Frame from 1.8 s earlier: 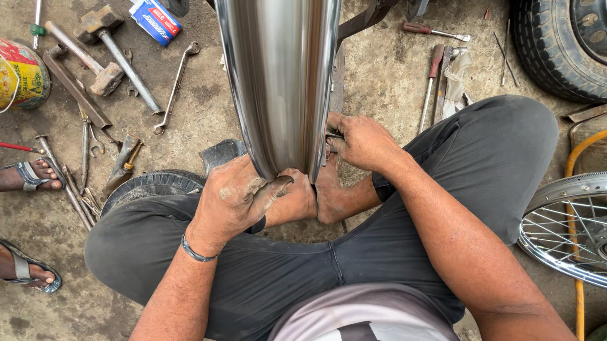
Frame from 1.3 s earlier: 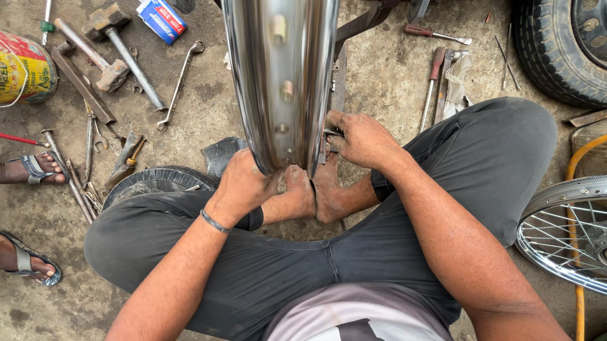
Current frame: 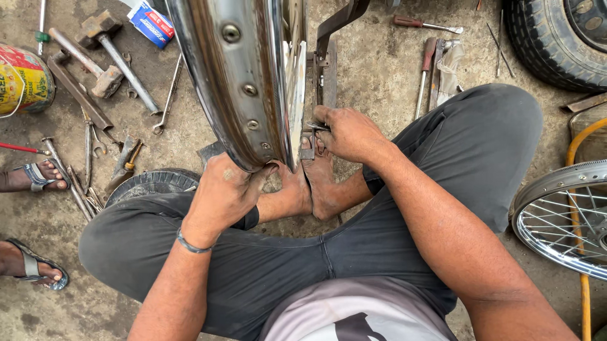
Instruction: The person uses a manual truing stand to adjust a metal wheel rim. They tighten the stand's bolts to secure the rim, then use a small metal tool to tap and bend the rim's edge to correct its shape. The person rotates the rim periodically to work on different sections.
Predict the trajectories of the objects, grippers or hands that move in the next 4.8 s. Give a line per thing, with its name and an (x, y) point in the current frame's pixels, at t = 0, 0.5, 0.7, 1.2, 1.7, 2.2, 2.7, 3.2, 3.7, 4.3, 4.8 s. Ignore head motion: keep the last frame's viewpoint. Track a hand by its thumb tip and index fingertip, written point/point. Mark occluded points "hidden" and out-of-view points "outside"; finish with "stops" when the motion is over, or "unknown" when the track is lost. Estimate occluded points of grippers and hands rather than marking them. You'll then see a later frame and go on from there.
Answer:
chrome spoked wheel rim with rusty channel: (239, 76) (224, 73) (237, 80) (240, 76) (224, 72) (233, 44) (233, 2) (245, 46) (224, 57) (241, 48) (230, 45)
small flat metal spoke wrench: (319, 126) (316, 124) (321, 123) (318, 124) (308, 121) (316, 117) (299, 107) (316, 146) (301, 163) (318, 128) (304, 41)
left hand: (273, 171)/(275, 154) (250, 154)/(217, 124) (236, 128)/(217, 99) (274, 167)/(275, 155) (255, 164)/(241, 140) (246, 146)/(251, 123) (251, 158)/(251, 120) (257, 152)/(261, 124) (246, 154)/(249, 120) (254, 138)/(221, 92) (256, 150)/(251, 133)
right hand: (318, 135)/(315, 118) (317, 136)/(320, 123) (318, 135)/(318, 119) (320, 136)/(318, 119) (316, 133)/(308, 118) (294, 136)/(292, 121) (313, 55)/(312, 88) (324, 145)/(336, 168) (318, 140)/(316, 161) (298, 129)/(304, 124) (298, 51)/(306, 64)

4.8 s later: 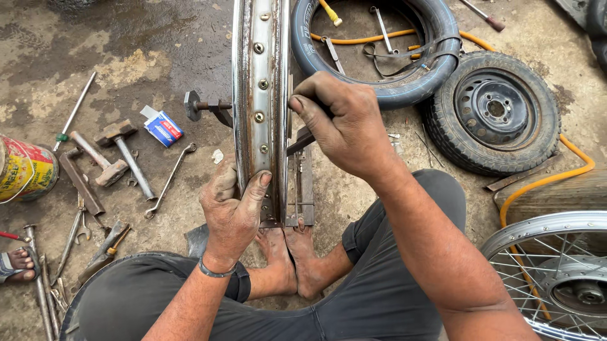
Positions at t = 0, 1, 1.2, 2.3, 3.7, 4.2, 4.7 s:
chrome spoked wheel rim with rusty channel: (262, 104) (268, 102) (260, 99) (256, 111) (246, 141) (249, 143) (244, 132)
small flat metal spoke wrench: (308, 104) (312, 173) (321, 170) (353, 161) (302, 192) (303, 190) (300, 186)
left hand: (270, 174)/(266, 163) (273, 180)/(268, 167) (266, 180)/(262, 170) (233, 209)/(239, 186) (263, 226)/(262, 208) (267, 214)/(268, 204) (255, 210)/(242, 181)
right hand: (305, 109)/(308, 118) (281, 168)/(308, 183) (281, 182)/(291, 190) (352, 165)/(343, 162) (291, 205)/(306, 201) stops

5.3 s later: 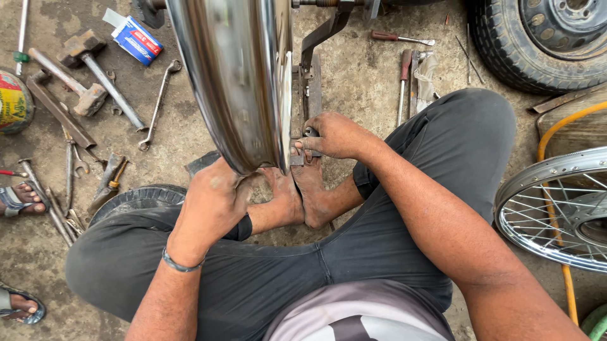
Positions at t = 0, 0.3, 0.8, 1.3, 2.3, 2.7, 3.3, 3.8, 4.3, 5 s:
chrome spoked wheel rim with rusty channel: (235, 81) (239, 84) (227, 78) outside (255, 16) (257, 23) (235, 18) (242, 15) (246, 8) (240, 10)
small flat metal spoke wrench: (310, 133) (310, 132) (308, 121) (314, 149) (301, 125) (325, 117) hidden hidden (301, 144) (309, 115)
left hand: (259, 175)/(262, 154) (261, 175)/(263, 160) (246, 170)/(243, 163) (253, 172)/(253, 156) (275, 150)/(263, 126) (266, 149)/(253, 119) (255, 157)/(252, 147) (261, 149)/(255, 136) (261, 156)/(262, 151) (257, 148)/(255, 137)
right hand: (298, 146)/(314, 137) (296, 147)/(313, 139) (302, 137)/(312, 116) (320, 156)/(304, 142) (275, 133)/(274, 111) (294, 120)/(297, 108) (287, 119)/(309, 147) (292, 71)/(307, 94) (287, 158)/(285, 161) (297, 136)/(322, 120)

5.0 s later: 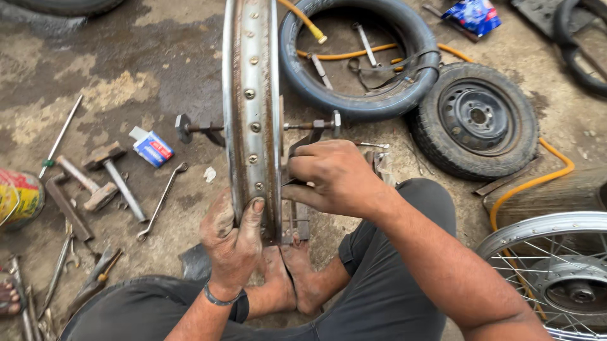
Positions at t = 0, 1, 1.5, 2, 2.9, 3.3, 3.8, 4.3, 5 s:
chrome spoked wheel rim with rusty channel: (254, 118) (266, 126) (262, 146) (262, 146) (246, 161) (247, 163) (241, 166) (251, 161) (244, 122)
small flat metal spoke wrench: (296, 181) (320, 177) (328, 160) (291, 204) (290, 206) (291, 207) (286, 204) (325, 149) (284, 124)
left hand: (260, 202)/(258, 195) (264, 68)/(259, 45) (207, 186)/(206, 172) (220, 197)/(216, 181) (253, 231)/(252, 210) (254, 230)/(253, 213) (251, 234)/(253, 223) (239, 235)/(240, 219) (226, 135)/(227, 129)
right hand: (288, 195)/(305, 184) (325, 183)/(339, 201) (336, 168)/(324, 175) (294, 210)/(292, 198) (295, 212)/(289, 207) (294, 212)/(290, 208) (290, 211)/(289, 201) (307, 145)/(308, 139) (277, 122)/(276, 111)

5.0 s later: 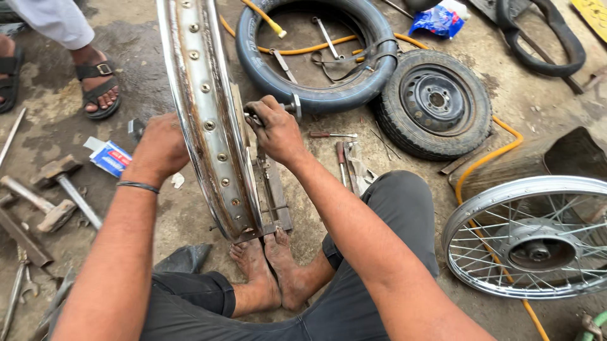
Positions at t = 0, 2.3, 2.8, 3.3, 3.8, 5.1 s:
chrome spoked wheel rim with rusty channel: (211, 118) (281, 133) (282, 136) (285, 138) (286, 139) (271, 147)
small flat metal spoke wrench: (254, 118) (283, 225) (282, 223) (280, 223) (281, 224) (292, 223)
right hand: (246, 117)/(245, 105) (267, 226)/(267, 217) (264, 223)/(262, 216) (263, 223)/(259, 216) (264, 222)/(263, 219) (275, 223)/(271, 210)

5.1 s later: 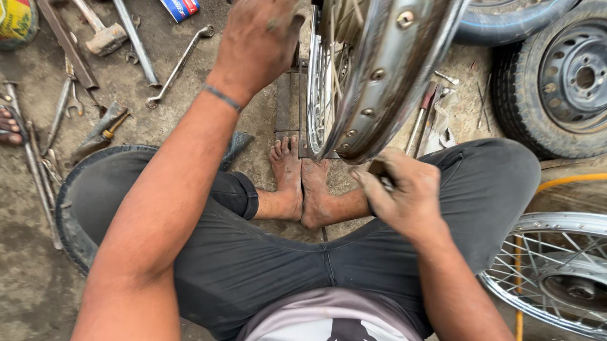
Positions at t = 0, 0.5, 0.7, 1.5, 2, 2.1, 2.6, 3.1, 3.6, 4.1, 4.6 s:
chrome spoked wheel rim with rusty channel: (379, 71) (255, 46) (263, 44) (371, 30) (378, 29) (383, 25) (375, 28) (364, 15) (368, 29) (367, 54) (384, 56)
small flat metal spoke wrench: (383, 178) (387, 147) (406, 167) (409, 111) (432, 85) (431, 79) hidden hidden hidden hidden (399, 120)
left hand: (285, 20)/(293, 0) (294, 148)/(309, 122) (293, 159)/(304, 141) (360, 98)/(348, 107) (372, 98)/(372, 77) (369, 97)/(369, 79) (365, 93)/(374, 72) (361, 87)/(364, 86) (364, 90)/(370, 84) (366, 88)/(366, 91) (379, 83)/(376, 81)
right hand: (361, 170)/(363, 154) (391, 165)/(396, 148) (407, 176)/(409, 154) (396, 103)/(391, 90) (419, 84)/(418, 82) (420, 79)/(421, 83) outside (387, 92)/(375, 143) outside (461, 6)/(426, 59) (411, 128)/(401, 155)

